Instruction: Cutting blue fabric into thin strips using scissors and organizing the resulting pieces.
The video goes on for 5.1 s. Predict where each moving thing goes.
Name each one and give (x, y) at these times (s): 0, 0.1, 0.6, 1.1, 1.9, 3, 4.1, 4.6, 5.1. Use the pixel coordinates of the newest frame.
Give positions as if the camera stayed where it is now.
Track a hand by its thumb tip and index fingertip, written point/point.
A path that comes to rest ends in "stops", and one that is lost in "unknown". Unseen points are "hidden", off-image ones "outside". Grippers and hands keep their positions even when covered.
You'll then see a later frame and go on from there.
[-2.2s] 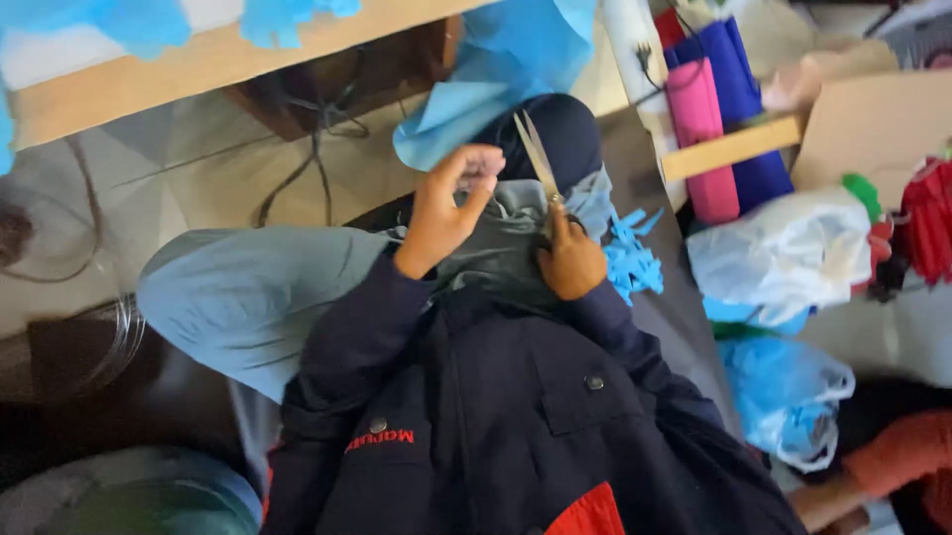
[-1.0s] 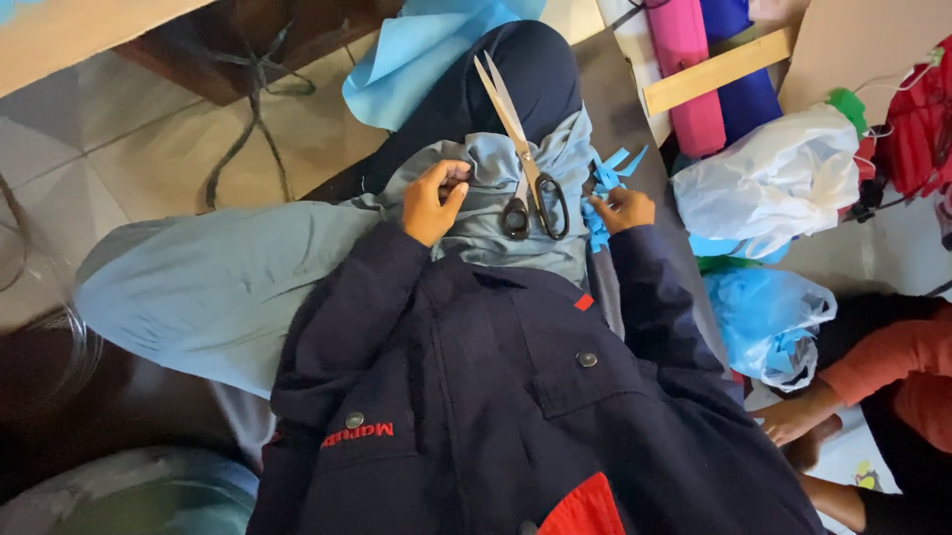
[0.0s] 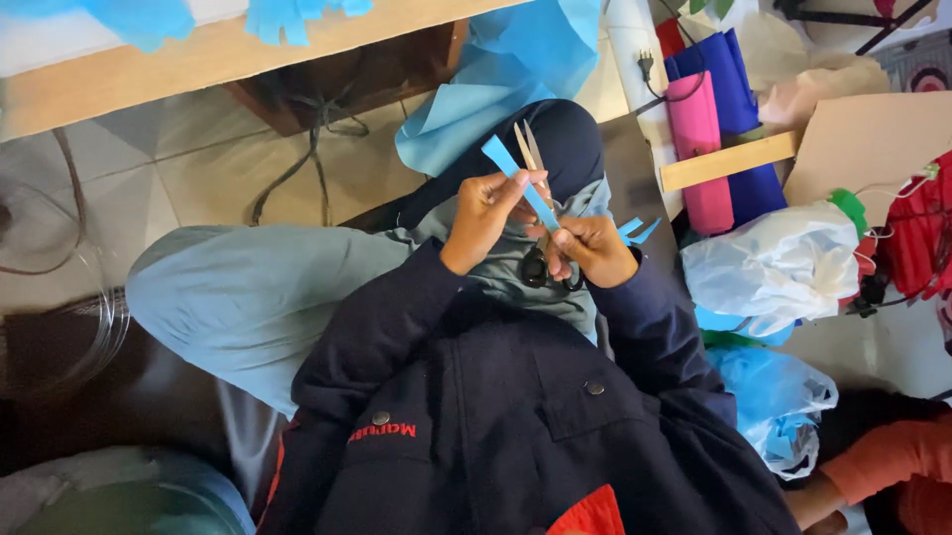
long blue fabric strip: (522, 184) (521, 182) (531, 203) (540, 210) (551, 207) (543, 172) (545, 162) (573, 134) (630, 117)
left hand: (529, 175)/(546, 171) (525, 168)/(543, 168) (542, 179)/(531, 204) (551, 187)/(532, 206) (544, 187)/(548, 186) (528, 171)/(538, 167) (462, 136)/(471, 119) (465, 143)/(467, 151) (483, 128)/(489, 126)
right hand: (553, 231)/(546, 254) (555, 225)/(545, 260) (575, 197)/(574, 178) (539, 173)/(562, 139) (550, 163)/(559, 152) (529, 185)/(544, 186) (620, 196)/(613, 164) (718, 127)/(714, 110) (800, 107)/(800, 95)

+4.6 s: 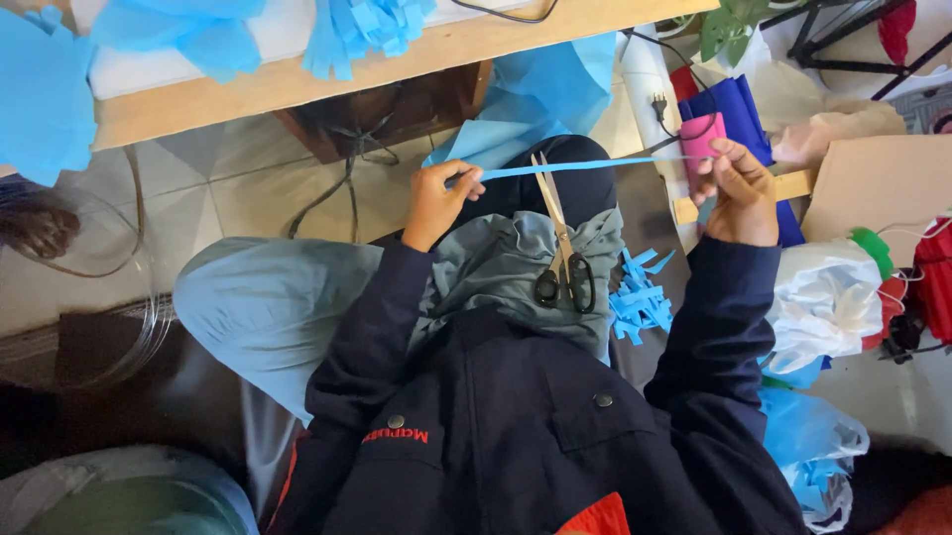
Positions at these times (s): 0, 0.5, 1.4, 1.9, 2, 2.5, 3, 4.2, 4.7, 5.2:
long blue fabric strip: (580, 165) (633, 150) (612, 167) (595, 163) (591, 162) (564, 222) (539, 224) (573, 192) (554, 194) (553, 194)
left hand: (481, 170)/(483, 177) (496, 156)/(502, 155) (477, 138)/(470, 145) (458, 125)/(454, 141) (455, 124)/(452, 139) (531, 144)/(524, 155) (563, 177)/(568, 169) (553, 155)/(564, 162) (486, 163)/(487, 169) (486, 176)/(487, 180)
right hand: (718, 161)/(715, 146) (798, 144)/(798, 133) (774, 184)/(764, 183) (755, 202)/(757, 200) (746, 210)/(744, 202) (647, 221)/(635, 218) (598, 188)/(585, 186) (550, 239)/(556, 183) (608, 213)/(597, 201) (624, 204)/(623, 202)

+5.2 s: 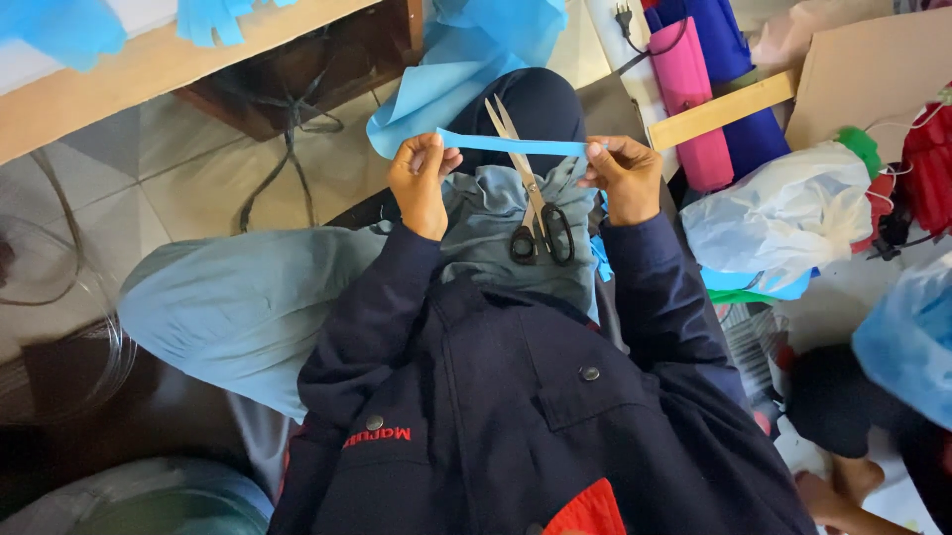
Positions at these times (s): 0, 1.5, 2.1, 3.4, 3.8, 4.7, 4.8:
black-handled scissors: (533, 186) (528, 190) (566, 201) (550, 202) (541, 209) (533, 202) (533, 202)
long blue fabric strip: (513, 146) (452, 182) (435, 172) (433, 169) (492, 187) (505, 205) (497, 201)
left hand: (436, 135)/(437, 141) (468, 140)/(466, 136) (448, 115)/(441, 104) (443, 150)/(435, 141) (495, 184)/(486, 175) (506, 195)/(498, 179) (495, 190)/(492, 168)
right hand: (592, 145)/(591, 143) (528, 253)/(545, 221) (560, 263)/(581, 201) (551, 262)/(562, 218) (533, 252)/(549, 215) (529, 222)/(531, 190) (533, 218)/(535, 188)

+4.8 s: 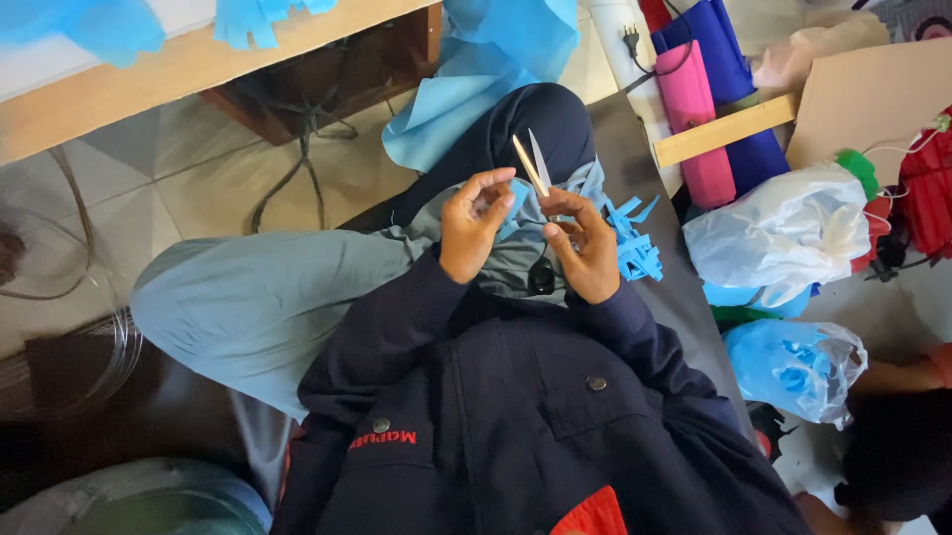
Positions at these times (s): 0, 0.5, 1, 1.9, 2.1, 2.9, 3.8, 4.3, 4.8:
black-handled scissors: (549, 207) (552, 214) (555, 235) (546, 237) (548, 232) (552, 227) (557, 209) (556, 208) (562, 199)
long blue fabric strip: (513, 205) (445, 144) (453, 157) (480, 170) (505, 174) (505, 181) (452, 136) (453, 138) (525, 171)
left hand: (511, 195)/(509, 173) (424, 107)/(430, 112) (457, 123)/(458, 130) (492, 154)/(493, 155) (512, 178)/(511, 173) (507, 181)/(510, 187) (449, 114)/(462, 104) (455, 114)/(466, 105) (564, 170)/(555, 124)
right hand: (549, 223)/(551, 194) (544, 276)/(561, 252) (604, 325)/(558, 236) (598, 316)/(543, 245) (601, 302)/(547, 238) (598, 299)/(556, 239) (552, 261)/(566, 230) (539, 266)/(558, 218) (660, 246)/(676, 245)

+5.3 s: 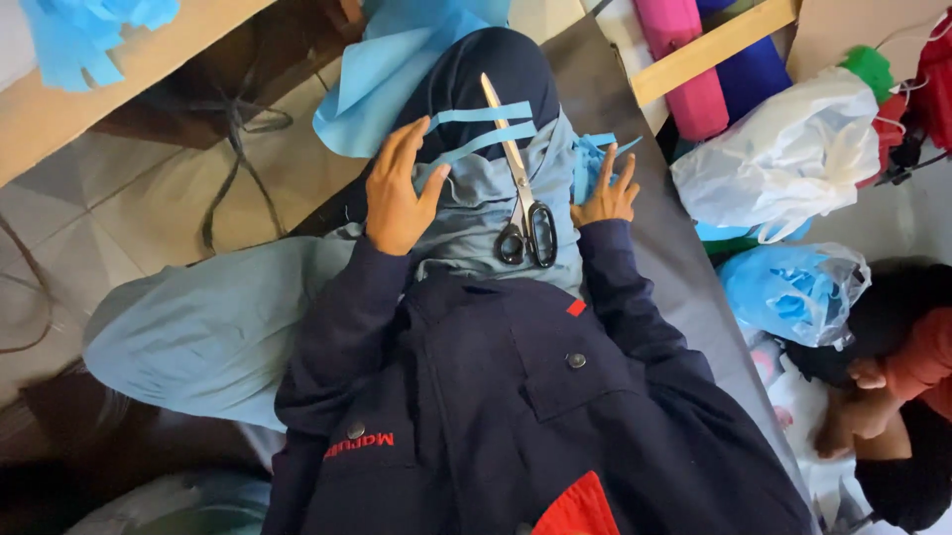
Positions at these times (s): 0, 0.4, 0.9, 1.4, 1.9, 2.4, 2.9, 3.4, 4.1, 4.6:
blue fabric strip: hidden hidden hidden (622, 140) (627, 133) (566, 161) (550, 185) (548, 188) (516, 197) (510, 213)
left hand: (442, 162)/(429, 118) (443, 171)/(431, 132) (449, 179)/(441, 144) (448, 186)/(441, 151) (523, 195)/(526, 182) (552, 196)/(540, 188) (542, 206)/(530, 212) (532, 207)/(531, 176) (518, 205)/(521, 185) (486, 216)/(482, 226)
right hand: (569, 202)/(618, 146) (617, 189)/(618, 168) (609, 200)/(620, 177) (624, 145)/(627, 142) (608, 151)/(618, 157) (554, 171)/(568, 179) (579, 152)/(570, 165) (567, 164)/(572, 183) (533, 186)/(538, 175) (544, 169)/(560, 158)

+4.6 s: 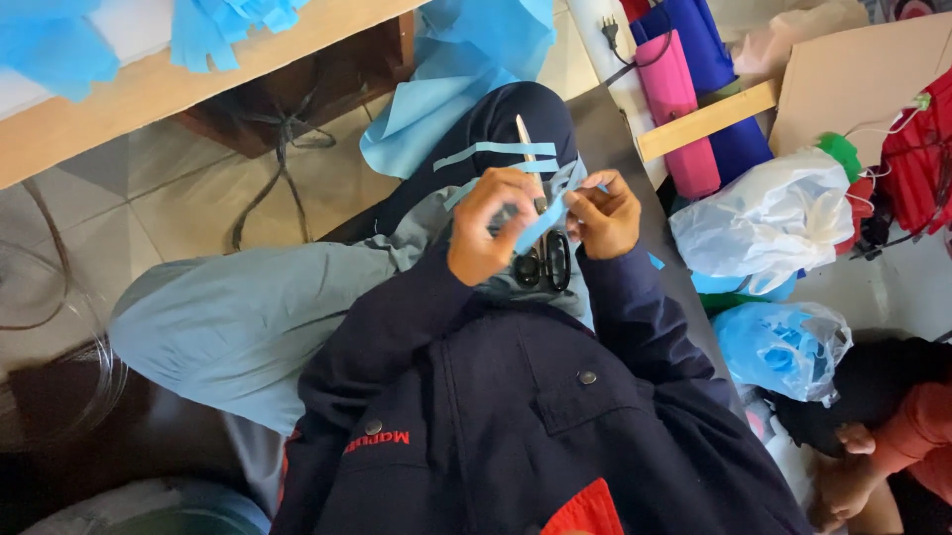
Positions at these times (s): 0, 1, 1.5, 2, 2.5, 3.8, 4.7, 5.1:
blue fabric strip: (544, 221) (500, 207) (509, 200) (517, 208) (576, 187) (499, 195) (479, 192) (475, 194)
blue fabric strip: hidden hidden hidden (623, 184) (586, 196) (501, 199) (481, 197) (477, 198)
left hand: (536, 207)/(529, 218) (477, 158)/(474, 148) (502, 185)/(504, 152) (525, 201)/(530, 194) (582, 207)/(573, 184) (451, 182)/(465, 169) (464, 184)/(447, 135) (467, 187)/(441, 138)
right hand: (570, 194)/(585, 185) (531, 262)/(534, 263) (603, 258)/(598, 249) (620, 198)/(629, 191) (581, 209)/(590, 203) (508, 214)/(516, 210) (487, 208)/(497, 194) (483, 211)/(496, 193)

